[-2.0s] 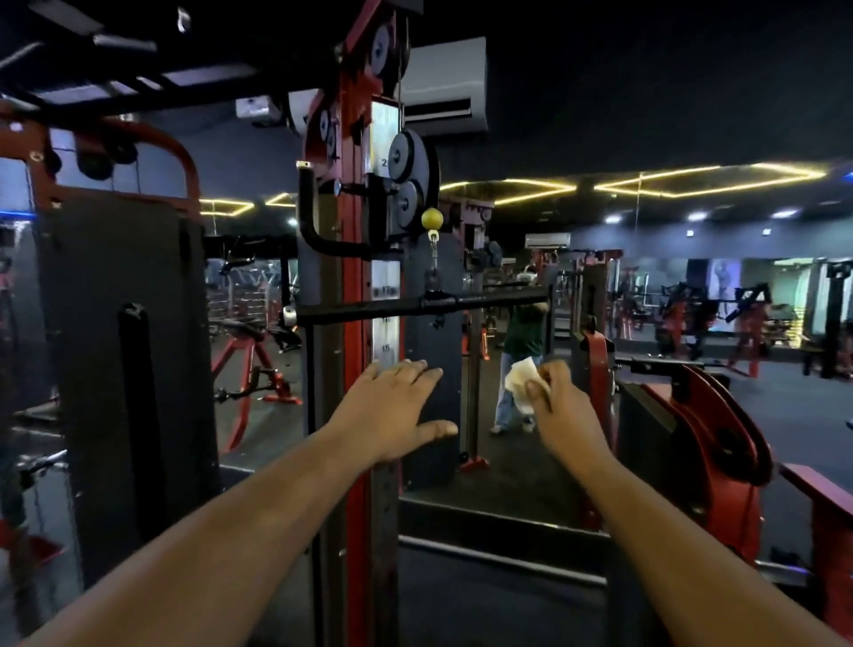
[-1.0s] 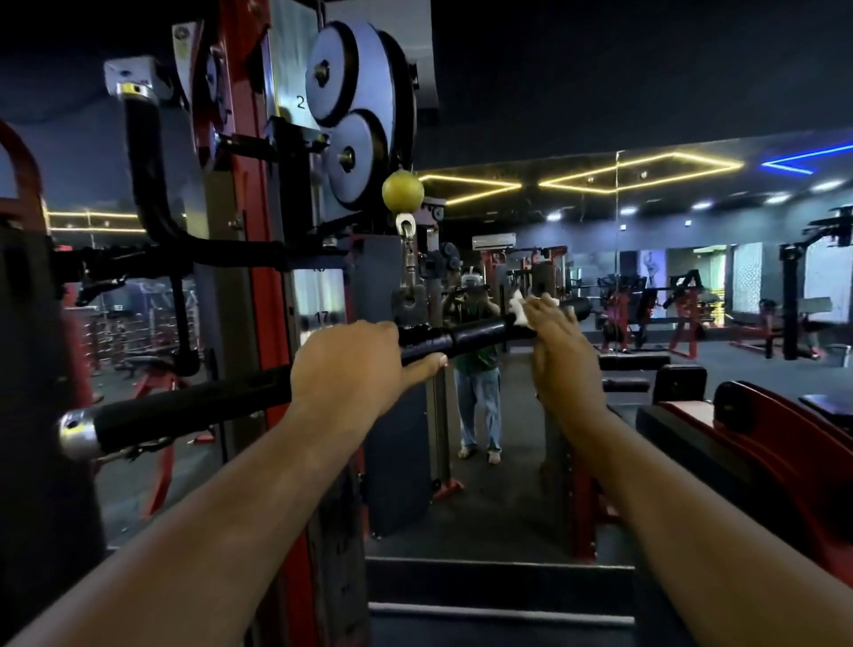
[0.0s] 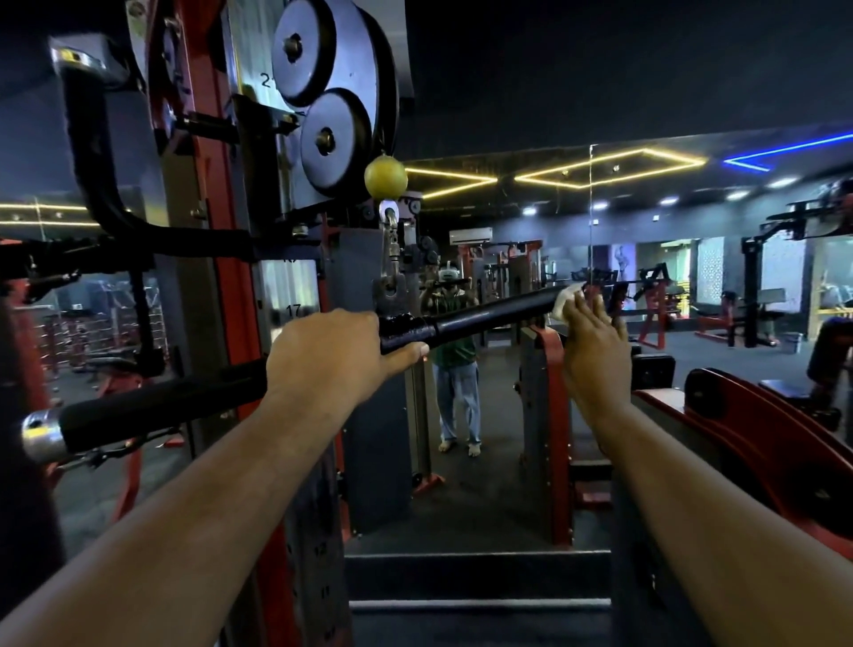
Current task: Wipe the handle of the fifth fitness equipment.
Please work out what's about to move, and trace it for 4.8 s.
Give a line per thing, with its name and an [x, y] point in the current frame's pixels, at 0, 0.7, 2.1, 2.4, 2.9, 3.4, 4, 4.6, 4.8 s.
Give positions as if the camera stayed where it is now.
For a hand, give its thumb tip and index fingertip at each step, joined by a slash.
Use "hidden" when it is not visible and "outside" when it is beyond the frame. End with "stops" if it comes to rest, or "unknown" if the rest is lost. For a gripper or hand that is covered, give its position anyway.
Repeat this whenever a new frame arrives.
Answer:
crumpled white wipe: [566, 303] [580, 283] [530, 286] [450, 308] [446, 309] [448, 306] [489, 289] [537, 263] [518, 264]
black straight cable bar: [396, 335] [397, 337] [390, 338] [389, 337] [392, 331] [394, 335] [391, 336] [376, 340] [382, 337]
left hand: [430, 346]/[361, 344] [429, 347]/[359, 349] [426, 349]/[356, 345] [424, 352]/[354, 346] [428, 352]/[363, 344] [430, 348]/[362, 347] [427, 351]/[359, 350] [421, 349]/[356, 361] [427, 345]/[362, 361]
right hand: [562, 333]/[566, 302] [561, 297]/[552, 283] [539, 297]/[523, 283] [465, 333]/[435, 306] [437, 342]/[410, 311] [469, 345]/[437, 308] [518, 332]/[496, 287] [558, 309]/[549, 259] [540, 321]/[522, 269]

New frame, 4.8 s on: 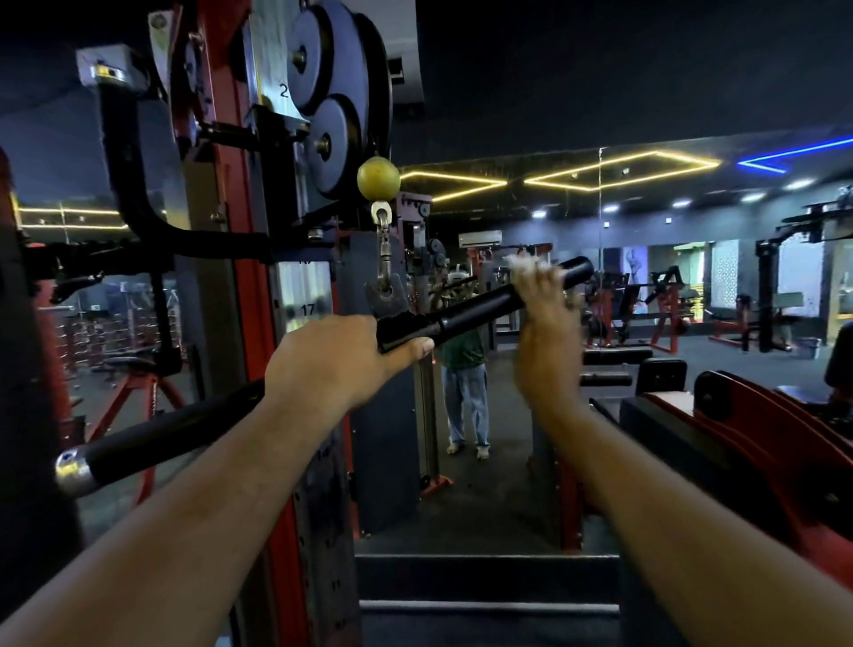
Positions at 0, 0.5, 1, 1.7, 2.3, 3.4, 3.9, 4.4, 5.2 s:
crumpled white wipe: [524, 267] [555, 270] [570, 294] [519, 306] [372, 333] [51, 432] [101, 438] [160, 501] [297, 428]
black straight cable bar: [393, 335] [398, 336] [394, 337] [397, 336] [388, 344] [187, 380] [225, 376] [271, 364] [298, 365]
left hand: [435, 343]/[373, 358] [439, 345]/[372, 357] [429, 348]/[361, 352] [428, 355]/[362, 346] [214, 427]/[186, 377] outside outside/[29, 500] [57, 536]/[83, 464] [131, 590]/[144, 486]
right hand: [545, 321]/[528, 271] [550, 302]/[539, 274] [565, 301]/[556, 292] [531, 314]/[532, 287] [389, 371]/[357, 331] [114, 481]/[59, 425] [184, 486]/[126, 437] [183, 471]/[175, 438] [290, 447]/[290, 404]

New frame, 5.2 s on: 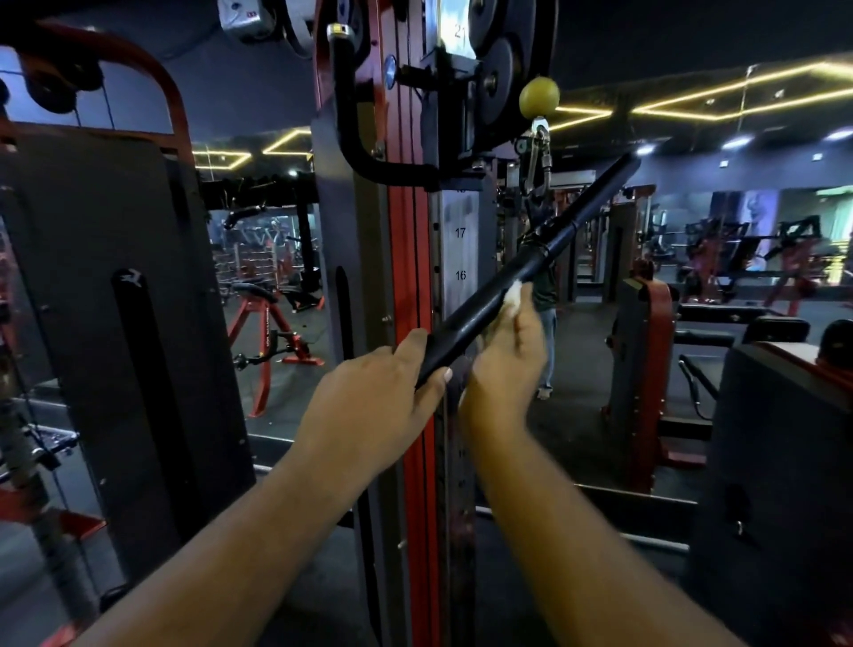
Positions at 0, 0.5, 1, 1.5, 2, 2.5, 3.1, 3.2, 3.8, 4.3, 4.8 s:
crumpled white wipe: [510, 300] [510, 273] [440, 319] [435, 317] [454, 316] [487, 342] [523, 312] [540, 280] [441, 323] [398, 360] [376, 354]
left hand: [451, 365]/[429, 321] [446, 374]/[432, 331] [440, 365]/[426, 335] [439, 362]/[424, 335] [445, 371]/[427, 339] [454, 364]/[440, 331] [450, 364]/[437, 333] [460, 369]/[448, 344] [445, 371]/[442, 336] [394, 384]/[400, 340] [380, 382]/[389, 363]
right hand: [506, 312]/[505, 284] [520, 296]/[511, 266] [465, 342]/[439, 310] [460, 354]/[428, 327] [481, 344]/[457, 305] [499, 332]/[479, 322] [529, 311]/[525, 294] [544, 286]/[545, 263] [464, 357]/[440, 318] [438, 384]/[402, 348] [429, 371]/[387, 339]

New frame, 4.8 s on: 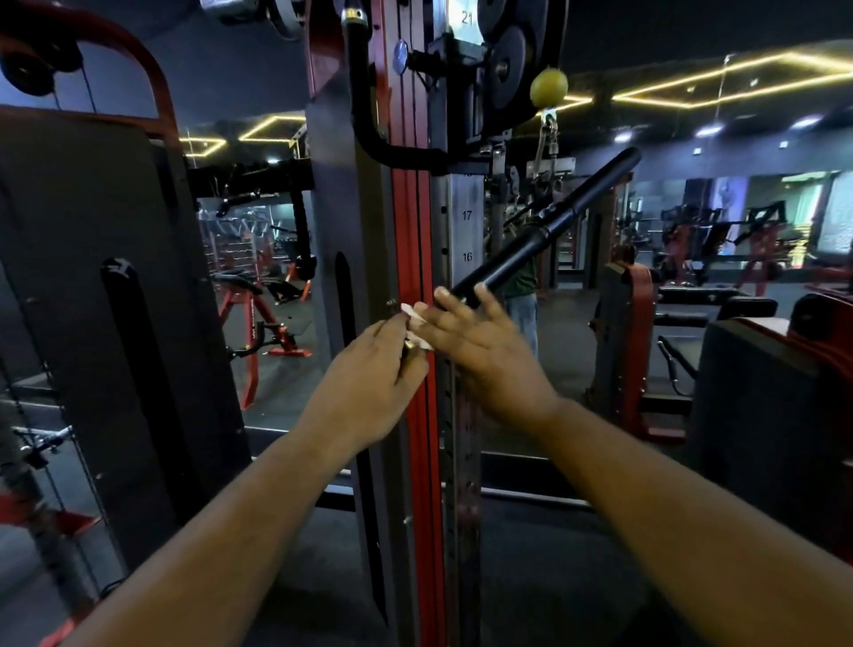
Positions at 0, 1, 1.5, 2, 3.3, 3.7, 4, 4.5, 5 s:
crumpled white wipe: [413, 326] [479, 312] [458, 329] [327, 295] [358, 119] [345, 81] [409, 179] [416, 145] [356, 84]
black straight cable bar: [546, 227] [546, 227] [573, 227] [549, 225] stops
left hand: [423, 348]/[425, 334] [432, 337]/[424, 293] [428, 328]/[423, 282] [280, 279]/[286, 225] [339, 74]/[341, 16] [333, 74]/[327, 7] [360, 113]/[373, 61] [357, 121]/[369, 67] [339, 97]/[338, 36]
right hand: [460, 340]/[425, 311] [472, 329]/[464, 306] [444, 344]/[433, 326] [336, 299]/[328, 281] [384, 146]/[354, 112] [352, 82]/[351, 58] [441, 180]/[413, 157] [425, 165]/[418, 137] [367, 101]/[365, 67]

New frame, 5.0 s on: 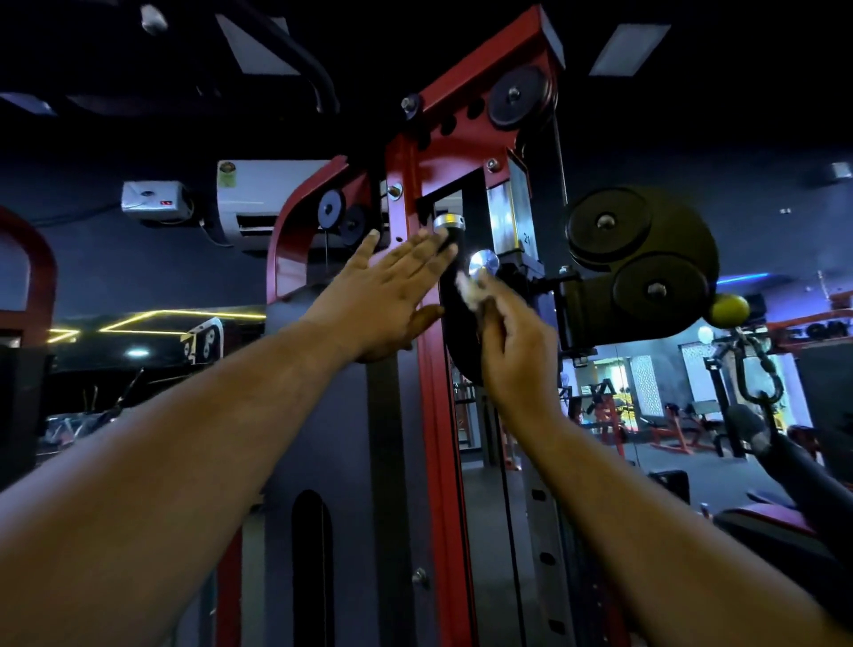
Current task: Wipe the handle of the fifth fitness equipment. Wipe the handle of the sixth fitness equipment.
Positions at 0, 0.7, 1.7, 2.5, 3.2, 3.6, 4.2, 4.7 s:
crumpled white wipe: [471, 288] [451, 270] hidden [486, 388] outside outside hidden hidden
left hand: [443, 302]/[449, 237] [427, 294]/[432, 229] [464, 339]/[458, 262] [446, 370]/[455, 301] outside/[513, 579] outside unknown
right hand: [487, 309]/[487, 271] [478, 278]/[464, 248] [493, 368]/[483, 333] [507, 396]/[496, 366] outside/[567, 636] outside unknown

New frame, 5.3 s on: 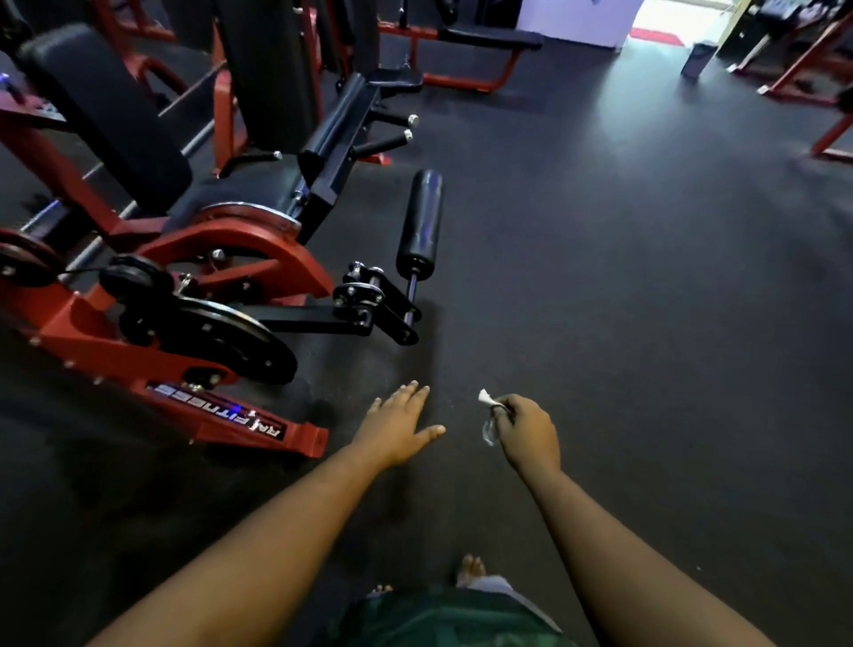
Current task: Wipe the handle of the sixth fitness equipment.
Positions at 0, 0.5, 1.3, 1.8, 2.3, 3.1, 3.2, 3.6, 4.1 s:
crumpled white wipe: [489, 412] [502, 283] [432, 119] [371, 103] [378, 109] [399, 112] [391, 109] [395, 125] [387, 117]
left hand: [440, 425]/[422, 382] [468, 298]/[445, 273] [398, 125]/[373, 130] [362, 112]/[334, 101] [358, 121]/[329, 109] stops
right hand: [499, 409]/[495, 410] [509, 280]/[506, 284] [440, 122]/[440, 121] [382, 103]/[376, 106] [389, 110]/[377, 108] [406, 114]/[397, 116] [399, 109]/[394, 113] [407, 125]/[394, 121] [396, 116]/[387, 116]

